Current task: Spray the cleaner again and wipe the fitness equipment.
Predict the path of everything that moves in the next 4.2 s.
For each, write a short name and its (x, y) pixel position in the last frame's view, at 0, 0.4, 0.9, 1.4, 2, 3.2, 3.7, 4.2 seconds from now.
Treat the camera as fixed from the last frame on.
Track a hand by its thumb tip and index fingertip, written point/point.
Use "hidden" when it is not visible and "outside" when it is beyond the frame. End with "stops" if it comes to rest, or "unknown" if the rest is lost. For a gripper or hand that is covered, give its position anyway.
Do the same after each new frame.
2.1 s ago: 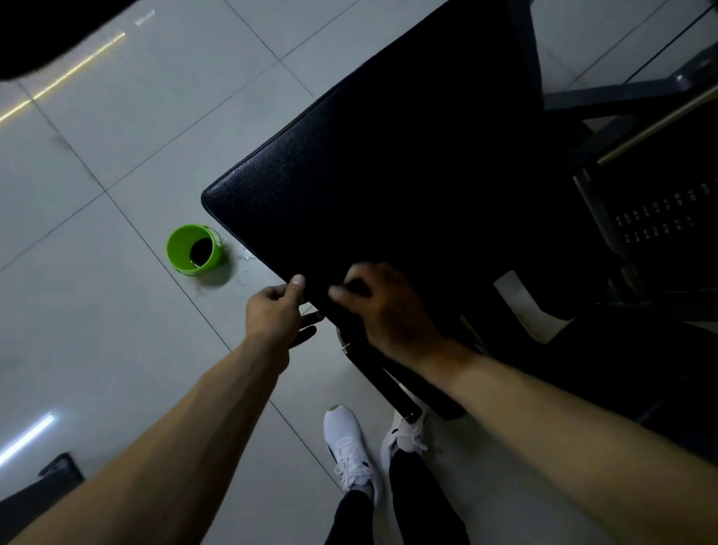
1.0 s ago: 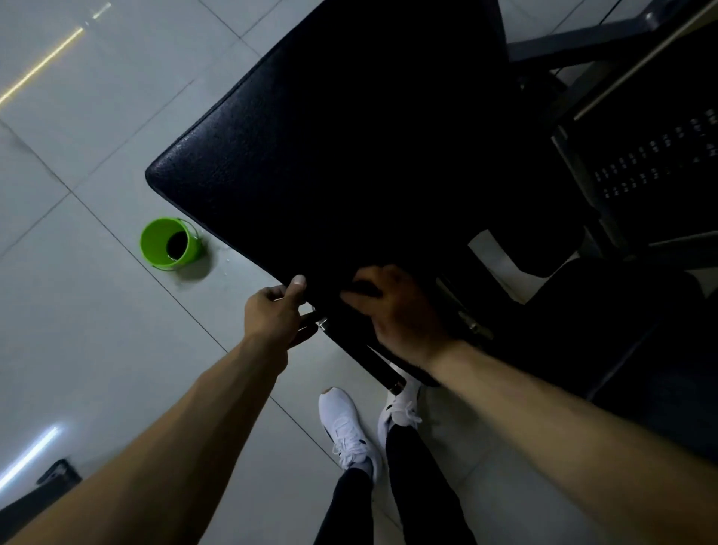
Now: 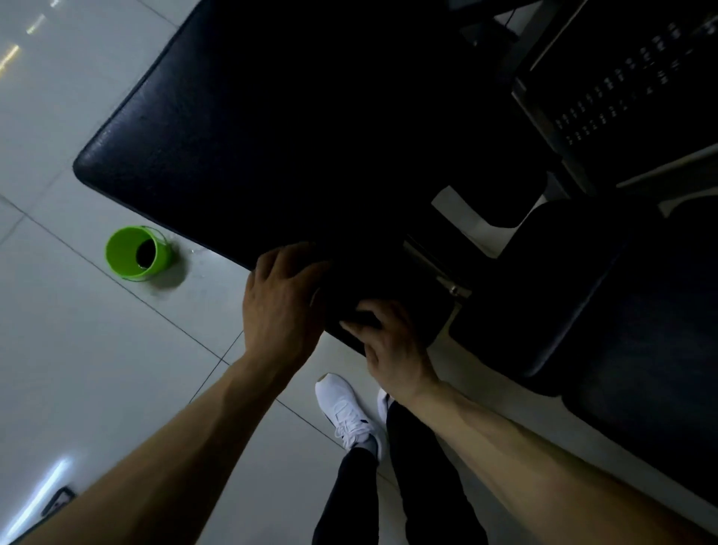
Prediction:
black towel: (359, 317) (395, 287) (418, 301) (435, 317) (452, 313) (187, 261) (146, 240) (192, 253)
left hand: (330, 291)/(327, 261) (342, 304)/(339, 257) (352, 315)/(352, 253) (366, 339)/(382, 283) (373, 342)/(386, 284) (166, 267)/(204, 254) (127, 229)/(132, 216) (198, 249)/(211, 236)
right hand: (370, 339)/(342, 315) (397, 310)/(379, 285) (423, 325)/(401, 300) (434, 349)/(417, 317) (427, 337)/(438, 297) (192, 280)/(204, 242) (274, 254)/(252, 215) (277, 256)/(258, 221)

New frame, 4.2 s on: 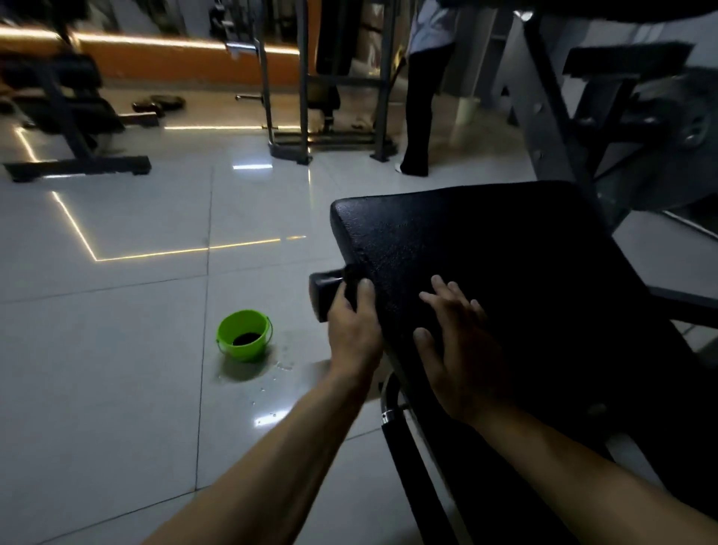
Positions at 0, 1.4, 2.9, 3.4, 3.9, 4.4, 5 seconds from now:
black towel: (355, 283) (369, 266) (475, 503) (413, 399) (422, 406) (420, 400) (442, 438)
left hand: (366, 279)/(375, 285) (369, 283)/(354, 238) (489, 523)/(456, 441) (418, 423)/(413, 361) (435, 394)/(422, 371) (417, 382)/(404, 359) (472, 439)/(401, 387)
right hand: (421, 329)/(421, 296) (444, 341)/(439, 325) (494, 426)/(481, 385) (529, 438)/(525, 400) (469, 541)/(446, 483) (466, 523)/(440, 464) outside

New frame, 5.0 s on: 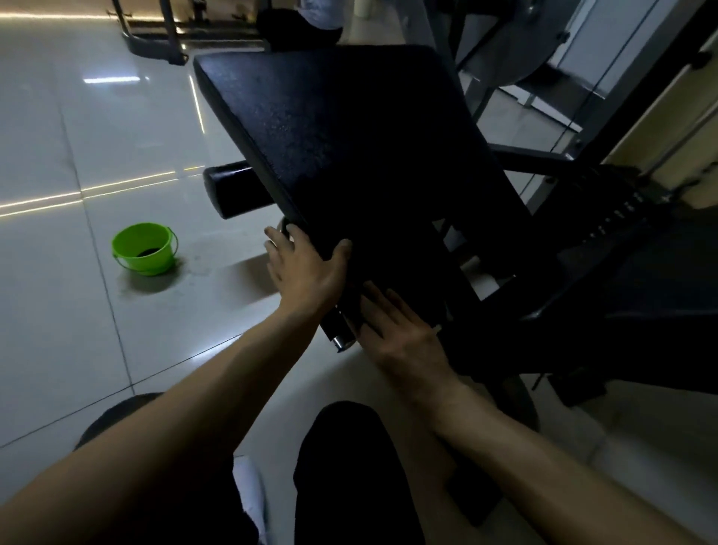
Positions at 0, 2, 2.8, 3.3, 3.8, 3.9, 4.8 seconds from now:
black towel: (325, 249) (395, 382) (116, 128) (177, 68) (201, 50) (227, 39) (256, 37)
left hand: (344, 240)/(291, 221) (340, 281)/(342, 236) (122, 104)/(120, 106) (183, 53)/(191, 56) (195, 43)/(221, 42) (218, 30)/(247, 36) (253, 44)/(269, 29)
right hand: (369, 322)/(356, 306) (399, 362)/(406, 352) (200, 97)/(196, 91) (224, 71)/(263, 59) (274, 71)/(304, 63) (275, 72)/(304, 62) (300, 57)/(313, 46)

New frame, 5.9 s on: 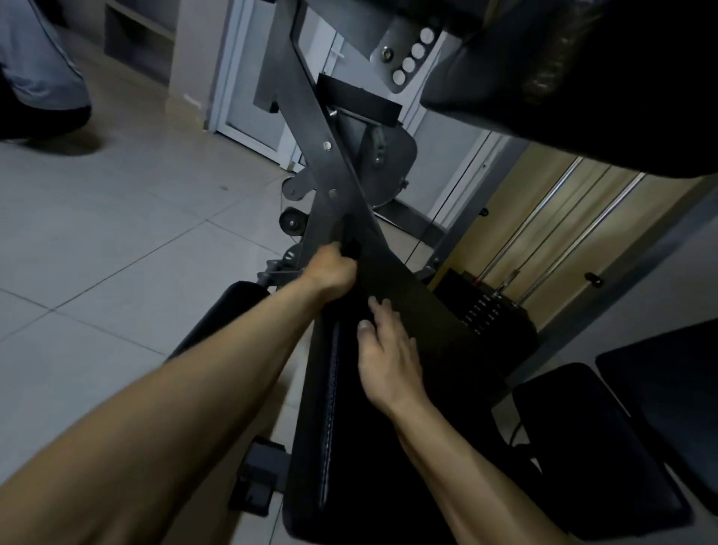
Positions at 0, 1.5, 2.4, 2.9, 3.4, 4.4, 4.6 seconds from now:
black towel: (350, 247) (354, 219) (343, 262) (354, 236) (355, 273) (349, 310) (329, 378)
left hand: (351, 263)/(350, 262) (349, 233)/(357, 231) (345, 272)/(349, 267) (356, 255)/(353, 251) (347, 284)/(345, 273) (344, 327)/(351, 316) (320, 406)/(353, 358)
right hand: (364, 314)/(370, 290) (368, 268)/(368, 252) (370, 273)/(374, 267) (372, 271)/(373, 265) (374, 304)/(373, 282) (370, 314)/(369, 291) (370, 313)/(371, 292)

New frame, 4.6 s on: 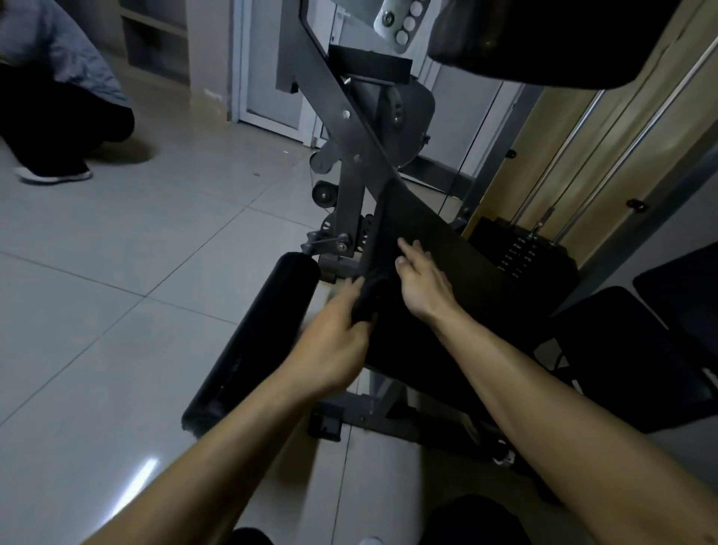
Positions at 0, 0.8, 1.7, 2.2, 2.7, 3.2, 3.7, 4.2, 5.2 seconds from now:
black towel: (371, 299) (396, 335) (337, 344) (502, 412) (550, 409) (508, 366) (521, 356) (480, 333) (429, 298)
left hand: (367, 319)/(388, 282) (307, 345)/(323, 328) (326, 306)/(353, 306) (412, 348)/(415, 327) (502, 359)/(485, 327) (487, 363)/(480, 322) (453, 342)/(417, 296) (452, 379)/(391, 294) (417, 370)/(383, 317)
right hand: (401, 256)/(400, 239) (423, 377)/(408, 332) (349, 351)/(337, 338) (525, 433)/(498, 403) (557, 430)/(543, 395) (510, 372)/(505, 342) (517, 359)/(510, 335) (489, 335)/(478, 310) (439, 308)/(427, 281)

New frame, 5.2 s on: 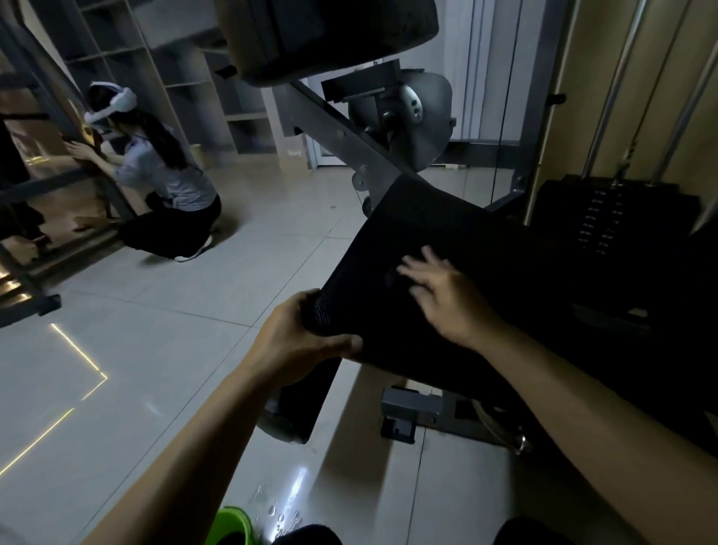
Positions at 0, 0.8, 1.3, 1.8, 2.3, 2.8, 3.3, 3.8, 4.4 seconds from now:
black towel: (406, 281) (598, 357) (517, 323) (502, 302) (442, 264) (360, 267) (404, 300) (94, 465) (100, 495)
left hand: (362, 348)/(340, 305) (491, 360)/(480, 280) (468, 360)/(475, 290) (482, 372)/(460, 284) (439, 305)/(344, 251) (371, 290)/(352, 250) (369, 313)/(385, 277) outside/(99, 469) (89, 483)/(83, 476)
right hand: (417, 289)/(402, 265) (575, 345)/(580, 321) (495, 329)/(502, 295) (499, 311)/(483, 292) (447, 288)/(430, 260) (383, 281)/(355, 262) (389, 284)/(365, 283) (165, 389)/(43, 470) (115, 490)/(84, 509)

